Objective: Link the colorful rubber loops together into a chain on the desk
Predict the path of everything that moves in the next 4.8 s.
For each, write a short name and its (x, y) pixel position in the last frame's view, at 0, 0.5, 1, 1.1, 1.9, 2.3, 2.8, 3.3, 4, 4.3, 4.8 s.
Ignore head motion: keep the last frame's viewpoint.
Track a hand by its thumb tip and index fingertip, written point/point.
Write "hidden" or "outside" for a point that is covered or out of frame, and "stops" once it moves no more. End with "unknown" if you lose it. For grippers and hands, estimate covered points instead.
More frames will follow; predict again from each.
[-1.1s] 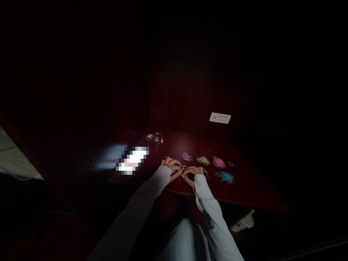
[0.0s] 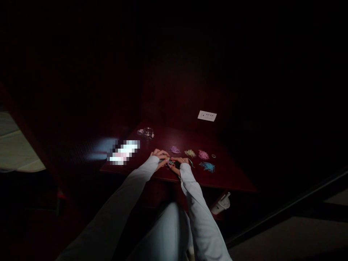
right hand: (169, 164)/(169, 161) (169, 163)/(169, 163) (171, 162)/(171, 163) (171, 161)/(171, 163) (170, 161)/(168, 160) (170, 162)/(169, 163) (169, 162)/(170, 163) (170, 161)/(171, 163) (170, 162)/(171, 164) (171, 162)/(171, 164) (182, 149)/(181, 150)

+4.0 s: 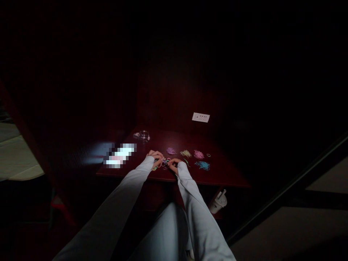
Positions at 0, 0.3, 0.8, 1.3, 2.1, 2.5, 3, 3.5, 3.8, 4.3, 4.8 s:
bunch of multicolored rubber loops: (164, 163) (163, 163) (164, 163) (162, 164) (164, 164) (163, 163) (162, 163) (159, 161) stops
left hand: (164, 158)/(161, 163) (162, 156)/(161, 163) (162, 156)/(161, 162) (162, 157)/(162, 162) (162, 158)/(162, 163) (161, 155)/(161, 160) (160, 154)/(161, 159) (149, 149)/(151, 154) (149, 150)/(152, 154) (150, 151)/(152, 154) (155, 160)/(157, 153)
right hand: (166, 163)/(167, 165) (167, 162)/(167, 165) (177, 149)/(177, 151) (171, 159)/(169, 158) (169, 158)/(168, 162) (179, 149)/(178, 152) (172, 161)/(172, 161) (165, 166)/(167, 169) (167, 164)/(168, 168) (171, 148)/(172, 150) (162, 162)/(160, 161)

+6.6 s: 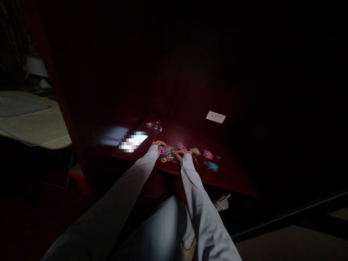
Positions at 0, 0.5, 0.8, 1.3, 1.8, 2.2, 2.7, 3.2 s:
left hand: (159, 149)/(166, 148) (166, 151)/(167, 152) (164, 147)/(166, 149) (164, 147)/(166, 149) (171, 152)/(171, 155) (163, 142)/(165, 145) (169, 147)/(170, 149) (172, 151)/(170, 156)
right hand: (175, 150)/(174, 153) (183, 145)/(182, 148) (184, 142)/(185, 146) (172, 159)/(172, 159) (175, 153)/(176, 156) (184, 146)/(183, 148) (180, 147)/(178, 153) (181, 149)/(178, 157)

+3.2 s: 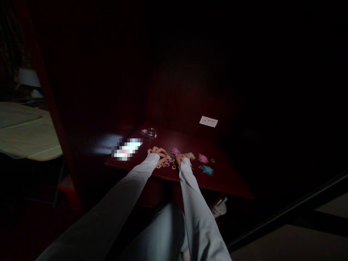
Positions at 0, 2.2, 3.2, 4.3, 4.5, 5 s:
right hand: (175, 154)/(173, 162) (173, 154)/(171, 156) (169, 161)/(170, 162) (171, 156)/(170, 158) stops

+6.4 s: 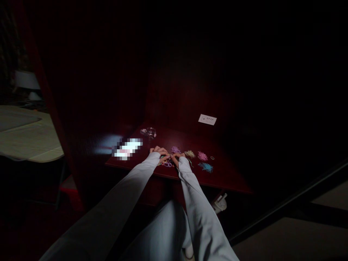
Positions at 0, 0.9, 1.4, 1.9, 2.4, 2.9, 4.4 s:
right hand: (171, 154)/(170, 158) (197, 149)/(198, 152) (180, 153)/(181, 155) (170, 156)/(173, 156) (172, 154)/(172, 158) (168, 156)/(168, 159) (172, 161)/(173, 161)

